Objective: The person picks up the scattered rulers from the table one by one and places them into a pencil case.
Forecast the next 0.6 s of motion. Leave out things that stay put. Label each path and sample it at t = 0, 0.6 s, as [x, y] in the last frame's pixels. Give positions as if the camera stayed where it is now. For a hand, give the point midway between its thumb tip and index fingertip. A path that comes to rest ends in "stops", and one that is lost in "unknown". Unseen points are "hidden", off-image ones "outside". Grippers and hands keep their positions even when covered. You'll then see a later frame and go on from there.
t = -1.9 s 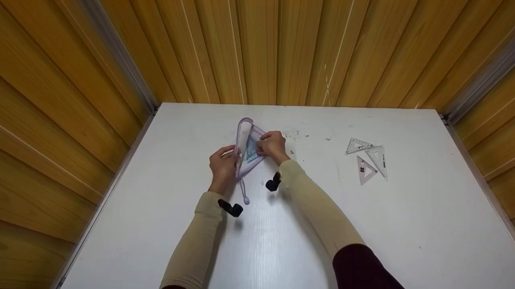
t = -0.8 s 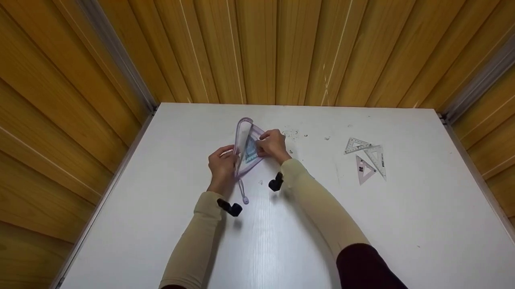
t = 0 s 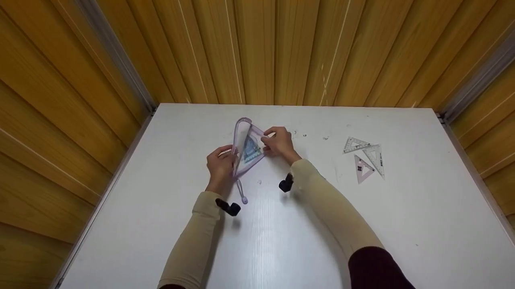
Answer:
right hand: [267, 139] [279, 137]

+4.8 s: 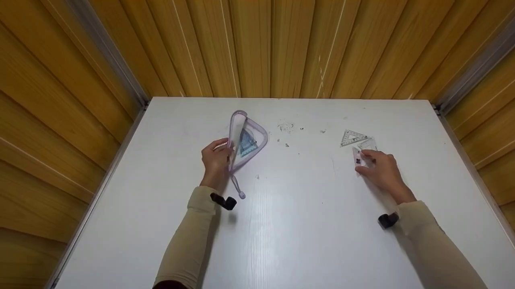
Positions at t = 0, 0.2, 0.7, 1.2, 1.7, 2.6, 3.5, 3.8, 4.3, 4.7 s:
pink triangle ruler: [360, 161] [359, 163] [361, 162] [361, 161] [359, 157] [351, 144] [336, 135] [327, 133] [313, 130] [297, 130]
right hand: [364, 162] [369, 159] [373, 159] [373, 160] [372, 155] [365, 139] [348, 130] [339, 128] [325, 125] [311, 124]

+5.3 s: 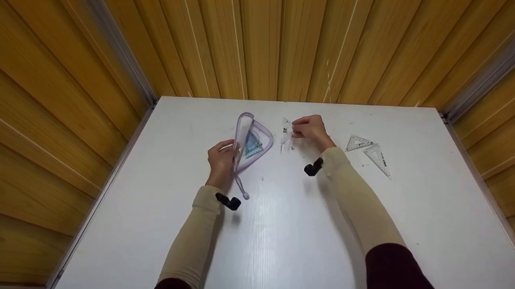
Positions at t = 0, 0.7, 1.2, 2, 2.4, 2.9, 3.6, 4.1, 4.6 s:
pink triangle ruler: [286, 132] [266, 134] [259, 138] [252, 140] stops
right hand: [297, 128] [277, 130] [270, 133] [262, 136] [262, 138] [262, 139] [261, 137] [259, 134] [260, 128]

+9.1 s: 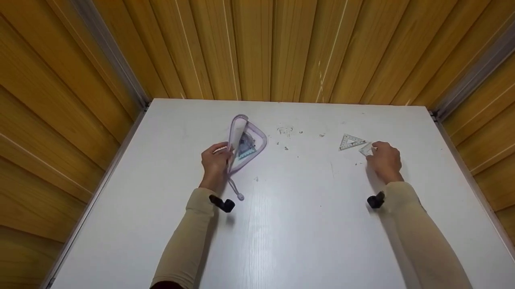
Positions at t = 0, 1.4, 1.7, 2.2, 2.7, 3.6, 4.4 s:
long clear triangle ruler: [369, 152] [376, 153] [376, 153] [377, 150] [370, 148] [357, 140] [341, 135]
right hand: [376, 153] [386, 153] [386, 153] [387, 148] [380, 142] [366, 136] [350, 131]

